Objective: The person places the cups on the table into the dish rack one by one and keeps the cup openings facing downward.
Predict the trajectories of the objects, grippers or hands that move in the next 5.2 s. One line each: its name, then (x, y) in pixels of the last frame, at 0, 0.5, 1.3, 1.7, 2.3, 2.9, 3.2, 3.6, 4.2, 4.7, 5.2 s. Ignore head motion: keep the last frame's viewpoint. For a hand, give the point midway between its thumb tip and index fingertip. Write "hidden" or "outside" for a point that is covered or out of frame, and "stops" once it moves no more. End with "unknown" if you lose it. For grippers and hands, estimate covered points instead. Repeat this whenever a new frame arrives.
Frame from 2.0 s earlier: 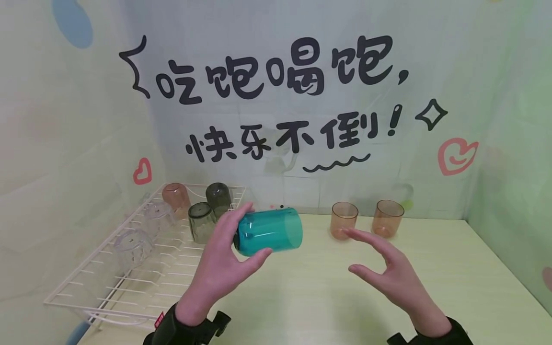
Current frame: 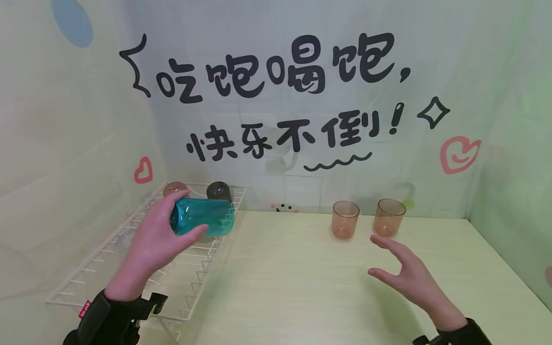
teal translucent cup: (204, 218) (196, 222) (187, 237) (187, 241) (191, 248) (193, 249) (195, 247) stops
left hand: (198, 208) (190, 213) (185, 224) (186, 229) (192, 236) (197, 240) (198, 238) (199, 233) (194, 225) (193, 224) (201, 224)
right hand: (364, 251) (368, 252) (376, 251) (378, 250) (378, 247) (375, 244) (374, 244) (372, 241) (375, 234) (375, 228) (376, 221)

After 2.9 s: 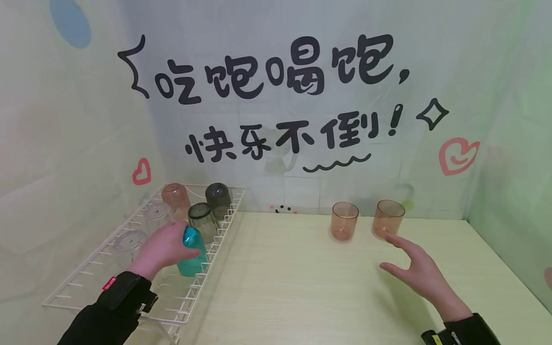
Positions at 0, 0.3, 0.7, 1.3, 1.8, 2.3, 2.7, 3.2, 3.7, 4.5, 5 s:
left hand: (195, 242) (196, 240) (197, 235) (193, 226) (192, 225) (200, 225) (210, 231) (221, 239) (233, 245) (234, 247) (240, 248)
right hand: (374, 246) (373, 245) (371, 242) (374, 235) (375, 229) (375, 222) (375, 220) (375, 218) (372, 221) (376, 219) (380, 227)

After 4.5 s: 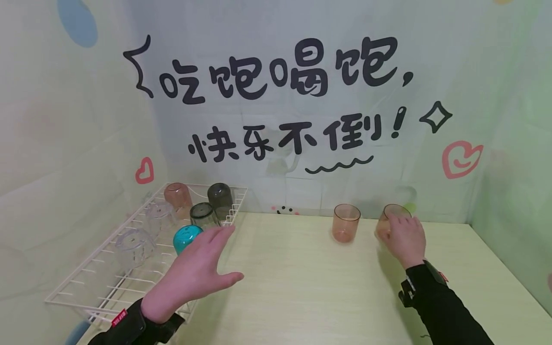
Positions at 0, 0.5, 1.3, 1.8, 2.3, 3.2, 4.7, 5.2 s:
pink translucent cup: (392, 222) (393, 226) (388, 236) (382, 234) (371, 228) (338, 223) (323, 226) (316, 229)
left hand: (236, 247) (242, 247) (248, 244) (253, 240) (259, 237) (273, 233) (291, 228) (295, 227)
right hand: (378, 221) (382, 229) (381, 240) (376, 239) (366, 237) (347, 237) (337, 237) (333, 240)

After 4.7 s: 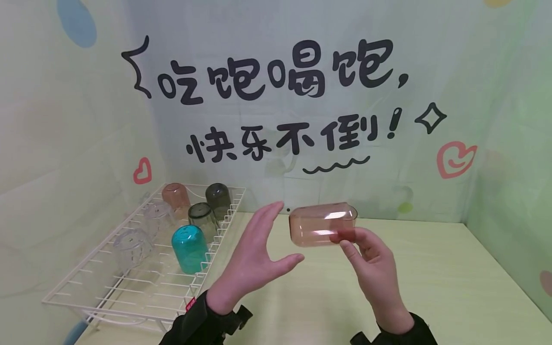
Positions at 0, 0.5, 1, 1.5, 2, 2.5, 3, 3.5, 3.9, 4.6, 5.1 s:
pink translucent cup: (321, 225) (314, 228) (312, 230) (310, 232) (310, 234) (307, 236) (301, 235) (285, 229) (274, 226) (251, 224) (232, 225)
left hand: (289, 227) (293, 226) (297, 227) (298, 227) (297, 230) (297, 231) (290, 230) (273, 226) (261, 225) (240, 222) (223, 223)
right hand: (335, 235) (330, 239) (327, 240) (326, 241) (326, 242) (328, 239) (334, 240) (342, 243) (349, 243) (364, 244) (372, 246)

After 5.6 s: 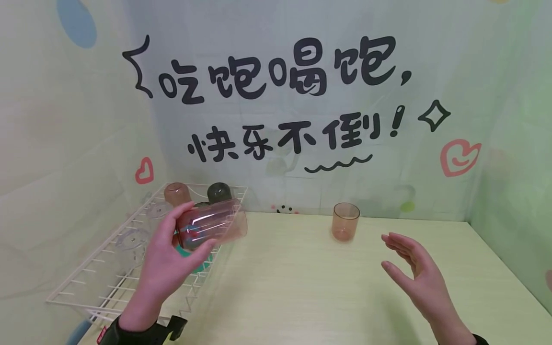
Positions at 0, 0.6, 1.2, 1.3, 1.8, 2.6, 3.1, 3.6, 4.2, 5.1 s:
pink translucent cup: (211, 224) (187, 225) (168, 230) (163, 231) (144, 237) (129, 260) (124, 268) (120, 272) (115, 277) (116, 278)
left hand: (204, 222) (180, 221) (160, 225) (155, 226) (135, 230) (124, 243) (122, 247) (120, 249) (116, 258) (117, 254)
right hand: (379, 247) (381, 247) (383, 249) (383, 250) (384, 250) (381, 246) (376, 239) (369, 230) (362, 225) (350, 219)

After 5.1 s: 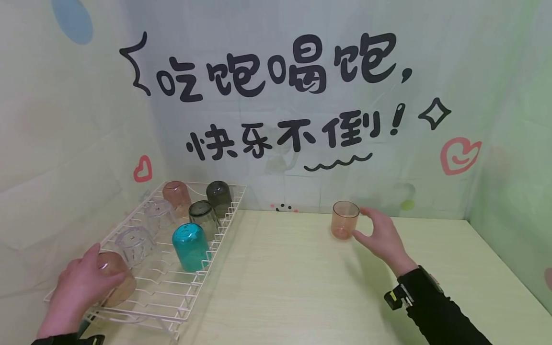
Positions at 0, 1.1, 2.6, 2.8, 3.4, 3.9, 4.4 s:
left hand: (115, 254) (112, 247) (156, 231) (160, 231) (180, 230) (198, 228) (216, 227)
right hand: (350, 218) (339, 216) (332, 219) (332, 219) (337, 222) (342, 228) (338, 229)

